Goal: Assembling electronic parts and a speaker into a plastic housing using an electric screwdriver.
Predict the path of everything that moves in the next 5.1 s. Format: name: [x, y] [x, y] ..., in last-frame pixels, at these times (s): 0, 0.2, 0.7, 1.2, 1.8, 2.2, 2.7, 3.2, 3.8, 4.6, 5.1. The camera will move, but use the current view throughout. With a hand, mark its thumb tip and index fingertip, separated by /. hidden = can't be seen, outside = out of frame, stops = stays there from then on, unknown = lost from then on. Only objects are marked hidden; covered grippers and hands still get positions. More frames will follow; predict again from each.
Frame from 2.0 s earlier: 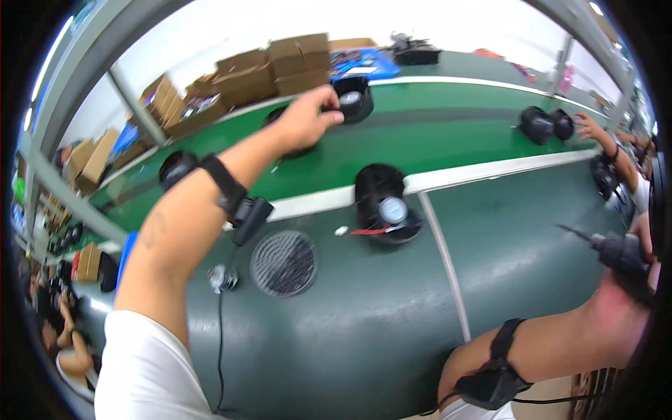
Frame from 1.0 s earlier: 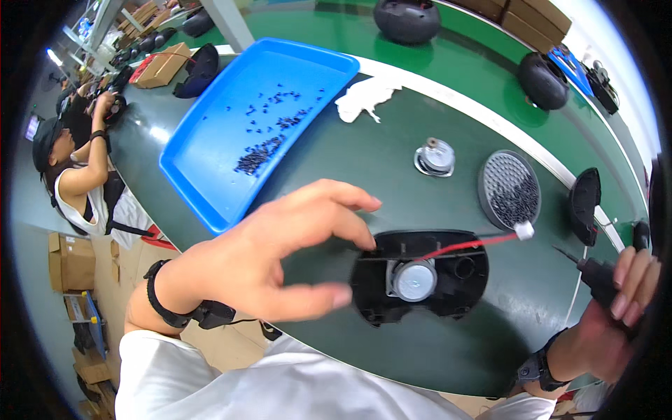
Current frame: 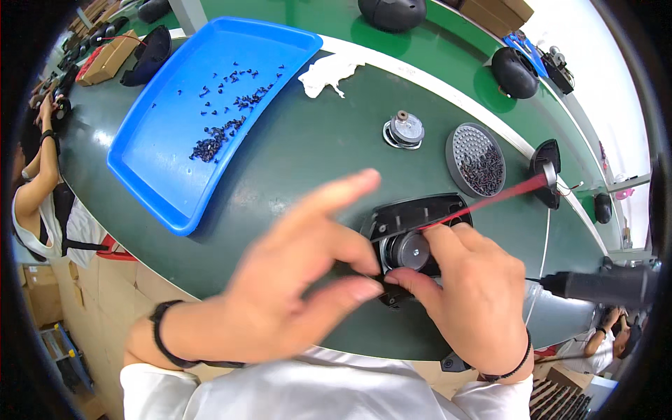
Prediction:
speaker with red and black wires: [407, 251] [409, 249] [431, 275] [425, 301] [217, 262] [188, 222] [180, 211] [199, 202] [280, 216] [356, 238] [426, 245]
left hand: [356, 271]/[350, 251] [366, 267]/[365, 253] [371, 282]/[382, 265] [382, 292]/[379, 254] [176, 259]/[182, 244] [150, 225]/[157, 216] [143, 214]/[152, 204] [153, 199]/[166, 188] [221, 200]/[238, 189] [293, 215]/[306, 207] [375, 220]/[382, 206]
right hand: [413, 275]/[436, 251] [410, 275]/[433, 237] [407, 297]/[454, 254] [402, 313]/[448, 281] [281, 160]/[289, 137] [227, 141]/[224, 131] [225, 127]/[223, 123] [248, 176]/[270, 120] [356, 253]/[356, 224] [417, 282]/[417, 262] [415, 312]/[458, 200]

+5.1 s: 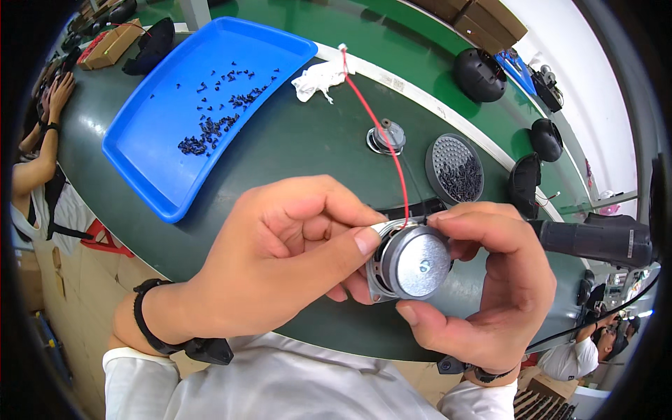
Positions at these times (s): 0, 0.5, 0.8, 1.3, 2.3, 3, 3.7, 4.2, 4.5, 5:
black plastic housing: [418, 213] [418, 213] [394, 246] [406, 249] [404, 247] [400, 253] [400, 249] [398, 246] [409, 250] [404, 246]
speaker with red and black wires: [412, 261] [432, 247] [418, 250] [406, 255] [399, 258] [397, 260] [392, 253] [390, 250] [398, 252] [392, 249]
electric screwdriver: [593, 239] [593, 239] [593, 239] [593, 239] [593, 239] [593, 239] [593, 239] [569, 220] [582, 252] [505, 281]
left hand: [366, 237]/[373, 224] [369, 306]/[373, 202] [363, 305]/[373, 204] [374, 311]/[373, 210] [370, 301]/[366, 267] [369, 296]/[369, 266] [357, 293]/[396, 262] [346, 286]/[399, 256] [360, 285]/[401, 258] [350, 283]/[391, 252]
right hand: [399, 321]/[443, 223] [430, 290]/[464, 222] [422, 291]/[448, 232] [408, 289]/[431, 242] [398, 292]/[428, 268] [401, 289]/[422, 266] [473, 322]/[485, 300] [591, 241]/[591, 215] [609, 237]/[600, 235] [557, 282]/[549, 299]

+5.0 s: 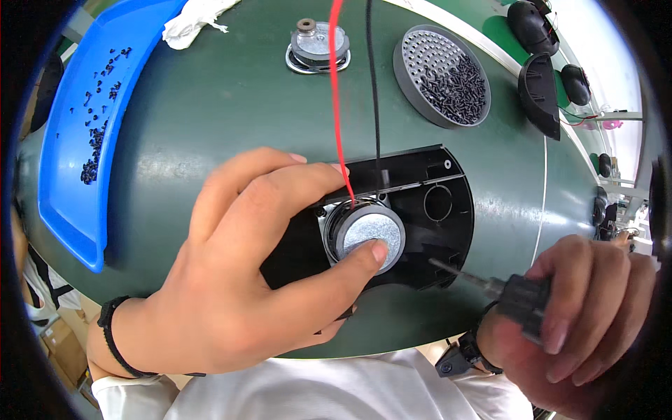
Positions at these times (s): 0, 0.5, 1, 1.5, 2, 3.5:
black plastic housing: [388, 220] [398, 221] [390, 197] [395, 191] [391, 186] [411, 200]
speaker with red and black wires: [368, 237] [377, 239] [384, 237] [383, 234] [376, 228] [362, 215]
electric screwdriver: [556, 312] [572, 285] [523, 238] [529, 239] [547, 244] [539, 273]
left hand: [316, 296]/[366, 252] [330, 295]/[365, 253] [342, 313]/[359, 274] [345, 312]/[358, 274] [344, 306]/[354, 268] [346, 267]/[406, 216]

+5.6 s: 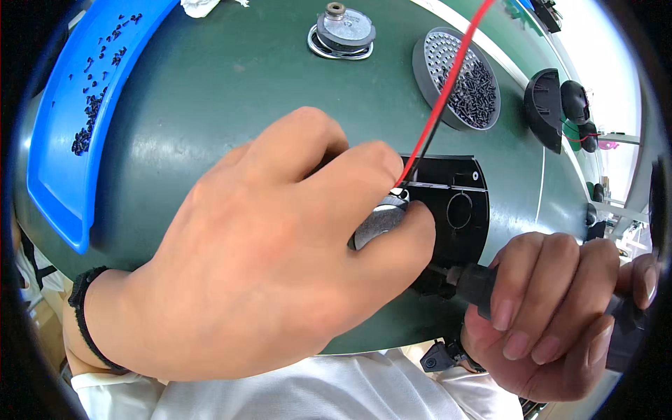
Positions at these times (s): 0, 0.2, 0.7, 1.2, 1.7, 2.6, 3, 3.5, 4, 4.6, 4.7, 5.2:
black plastic housing: [430, 215] [431, 218] [427, 221] [429, 218] [439, 226] [424, 218] hidden [29, 140] hidden hidden hidden hidden
speaker with red and black wires: [378, 224] [385, 231] [375, 209] [381, 208] [404, 214] [392, 201] hidden hidden hidden hidden hidden hidden
black plastic housing: [544, 110] [544, 110] [544, 110] [544, 110] [544, 110] [544, 110] [544, 110] [544, 110] [544, 110] [586, 131] [569, 227] [415, 287]
speaker with red and black wires: hidden hidden hidden hidden hidden hidden hidden [570, 140] [570, 140] [560, 194] [556, 207] [448, 319]
electric screwdriver: [551, 304] [551, 301] [544, 303] [550, 302] [570, 341] [561, 328] [565, 266] [589, 285] [581, 250] stops
left hand: [350, 287]/[419, 228] [349, 284]/[410, 233] [357, 270]/[433, 228] [344, 277]/[403, 228] [355, 255]/[424, 229] [379, 268]/[416, 220] unknown
right hand: [595, 329]/[640, 251] [597, 323]/[642, 249] [588, 330]/[634, 266] [589, 319]/[634, 261] [551, 355]/[609, 321] [505, 364]/[574, 304] [607, 291]/[618, 281] [602, 305]/[608, 245] [581, 182]/[576, 168] [517, 163]/[548, 151] [513, 216]/[550, 195] [392, 345]/[464, 306]

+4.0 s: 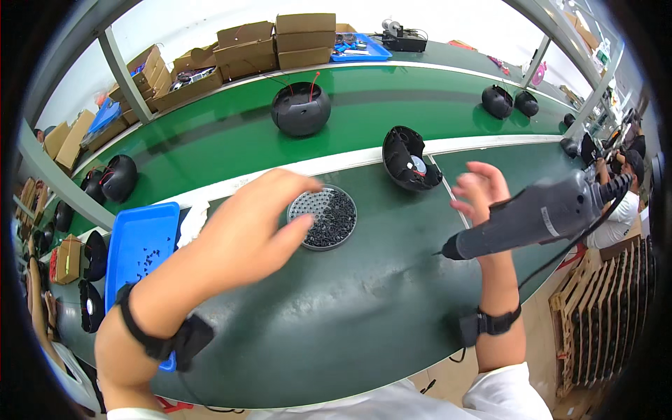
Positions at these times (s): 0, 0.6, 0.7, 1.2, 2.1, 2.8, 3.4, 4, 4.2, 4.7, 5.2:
black plastic housing: [408, 160] [398, 156] [435, 236] [345, 358] [262, 356] [260, 355] [259, 349] [265, 330] stops
speaker with red and black wires: [417, 166] [437, 215] [442, 227] [353, 363] [234, 369] [239, 359] [240, 351] [217, 351] [206, 341] [220, 338] [222, 344]
left hand: [302, 222]/[315, 190] [331, 243]/[340, 216] [315, 267]/[322, 239] [304, 386]/[295, 327] [223, 385]/[202, 324] [279, 396]/[223, 330] [277, 393]/[217, 325] [257, 382]/[207, 313] [151, 301]/[148, 291] [147, 300]/[143, 297] [229, 342]/[226, 329]
right hand: [466, 177]/[471, 164] [417, 214]/[441, 178] [433, 258]/[458, 212] [360, 399]/[374, 352] [290, 375]/[265, 352] [305, 365]/[275, 347] [302, 361]/[273, 343] [292, 362]/[275, 332] [282, 353]/[281, 315] [287, 354]/[280, 329] [276, 361]/[276, 344]

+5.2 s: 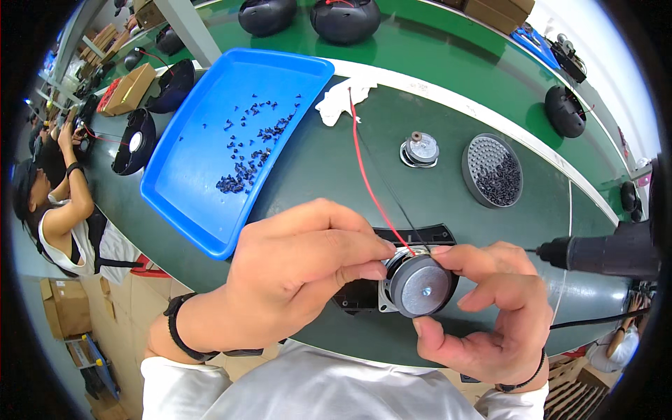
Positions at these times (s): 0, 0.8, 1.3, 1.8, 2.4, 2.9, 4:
speaker with red and black wires: [417, 285] [400, 294] [402, 297] [407, 293] [410, 303] [426, 283] [418, 267]
left hand: [371, 270]/[385, 253] [355, 268]/[362, 257] [363, 261]/[368, 241] [374, 270]/[384, 235] [378, 280]/[386, 244] [234, 173]/[230, 166] [390, 314]/[403, 297]
right hand: [420, 318]/[459, 302] [402, 337]/[451, 338] [414, 326]/[445, 332] [410, 329]/[449, 331] [406, 338]/[464, 339] [423, 324]/[490, 311] [415, 307]/[454, 302]

